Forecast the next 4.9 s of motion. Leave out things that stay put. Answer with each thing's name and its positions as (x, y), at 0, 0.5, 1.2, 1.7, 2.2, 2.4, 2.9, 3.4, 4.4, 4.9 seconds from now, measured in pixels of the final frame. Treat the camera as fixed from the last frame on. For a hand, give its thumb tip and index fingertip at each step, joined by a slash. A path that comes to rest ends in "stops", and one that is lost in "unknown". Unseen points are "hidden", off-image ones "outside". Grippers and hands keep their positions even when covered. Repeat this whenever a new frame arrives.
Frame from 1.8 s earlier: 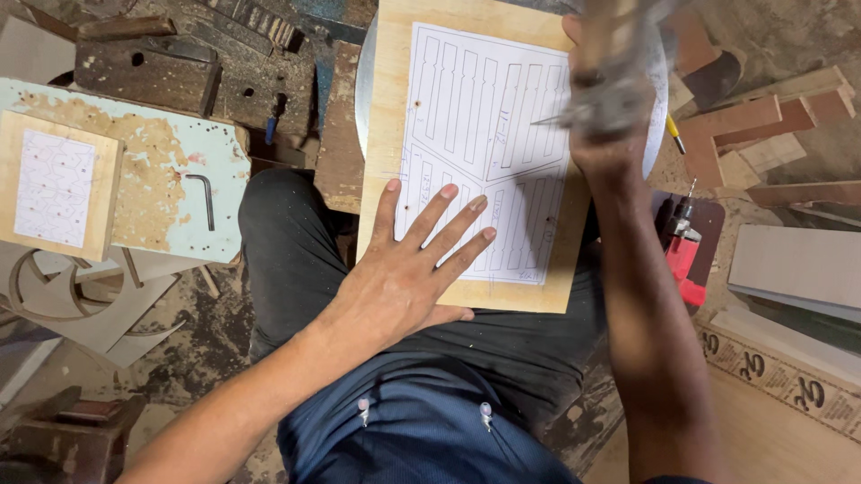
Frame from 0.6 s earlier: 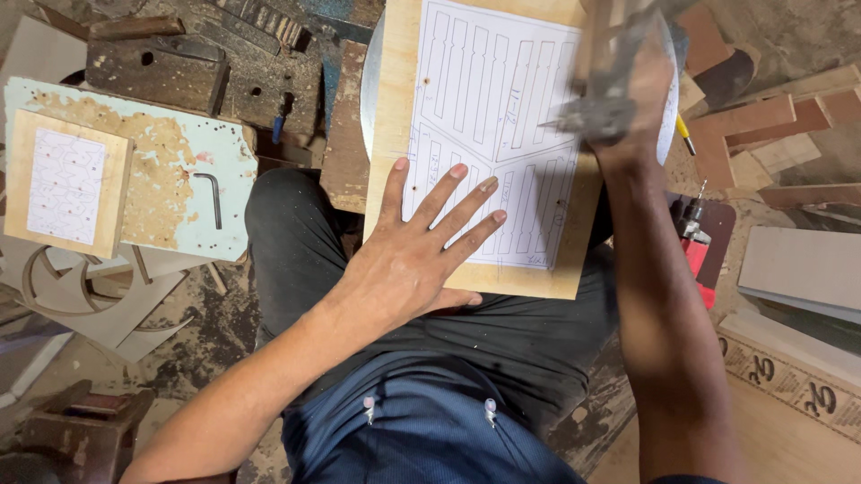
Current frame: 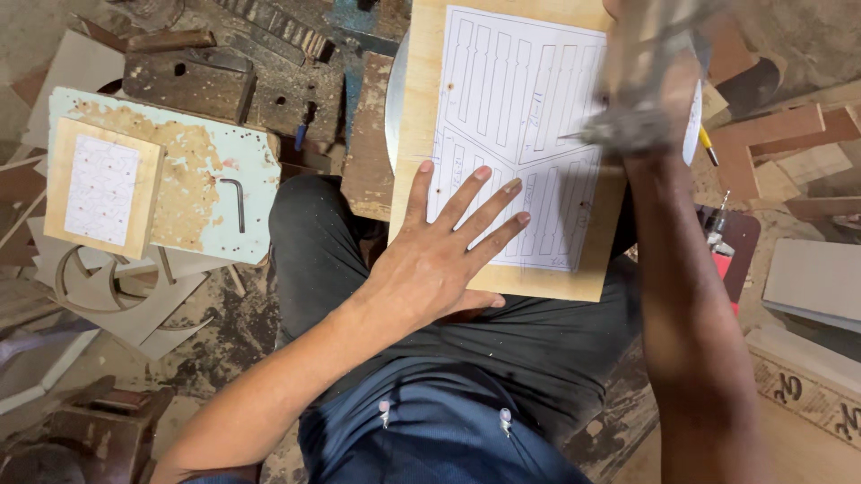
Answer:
large plywood board with slotted paper pattern: (519, 142) (523, 130) (524, 127) (524, 124) (510, 94) (517, 83) (570, 97) (576, 94) (571, 71) (574, 88)
left hand: (498, 312)/(524, 214) (531, 255)/(529, 165) (530, 245)/(531, 159) (523, 240)/(527, 154) (552, 221)/(531, 126) (555, 240)/(532, 119) (513, 234)/(557, 115) (515, 226)/(565, 105) (556, 155)/(559, 87) (551, 149)/(543, 76)
right hand: (667, 33)/(660, 5) (667, 31)/(666, 13) (658, 29)/(657, 27) (661, 43)/(663, 49) (669, 80)/(673, 70) (675, 126)/(683, 104) (634, 219)/(672, 195) (628, 219)/(665, 181) (686, 82)/(694, 63) (700, 134)/(717, 117)

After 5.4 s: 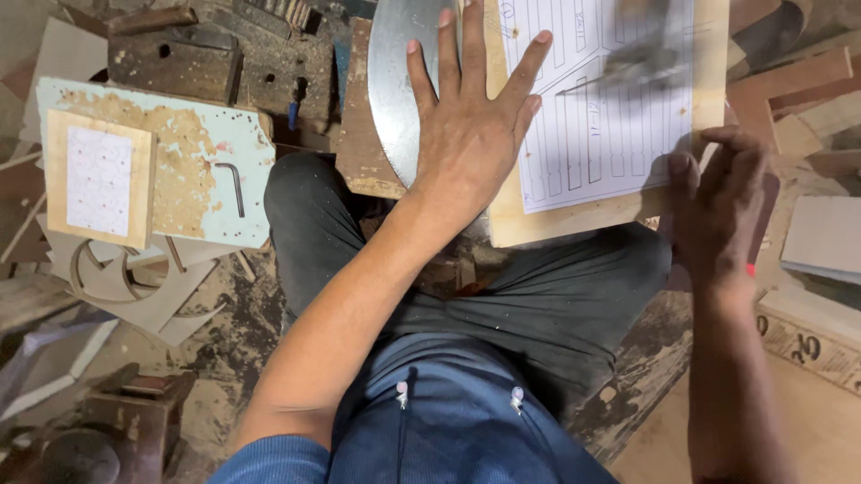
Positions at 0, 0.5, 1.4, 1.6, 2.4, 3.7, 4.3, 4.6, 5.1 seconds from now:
large plywood board with slotted paper pattern: (596, 54) (618, 60) (614, 56) (611, 55) (605, 41) (604, 29) (601, 26) (603, 23) (606, 15)
left hand: (535, 100)/(544, 37) (542, 89)/(568, 31) (544, 84)/(563, 24) (546, 80)/(564, 20) (544, 69)/(558, 5) (545, 53)/outside (546, 44)/outside (545, 38)/outside (546, 27)/outside
right hand: (676, 154)/(712, 134) (673, 198)/(695, 152) (677, 175)/(696, 129) (677, 180)/(695, 132) (672, 170)/(689, 126) (674, 158)/(692, 117) (675, 152)/(691, 113) (678, 148)/(691, 116) (683, 139)/(689, 107)

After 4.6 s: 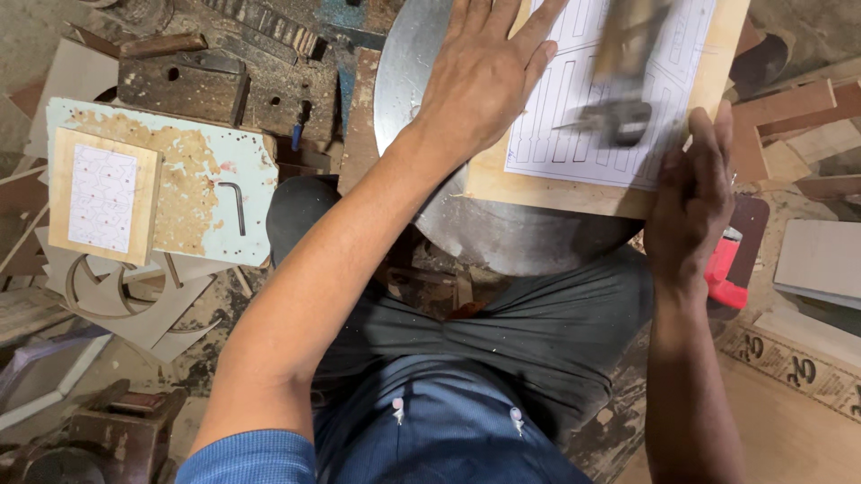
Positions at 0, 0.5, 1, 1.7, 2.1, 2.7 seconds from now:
large plywood board with slotted paper pattern: (605, 35) (608, 27) (607, 20) (607, 10) (585, 28) (469, 40)
left hand: (550, 48)/outside (551, 38)/outside (551, 31)/outside (568, 37)/outside (533, 39)/outside (529, 210)/(533, 107)
right hand: (679, 154)/(692, 124) (684, 145)/(689, 115) (690, 142)/(700, 102) (642, 152)/(663, 126) (540, 166)/(602, 119) (581, 161)/(604, 125)

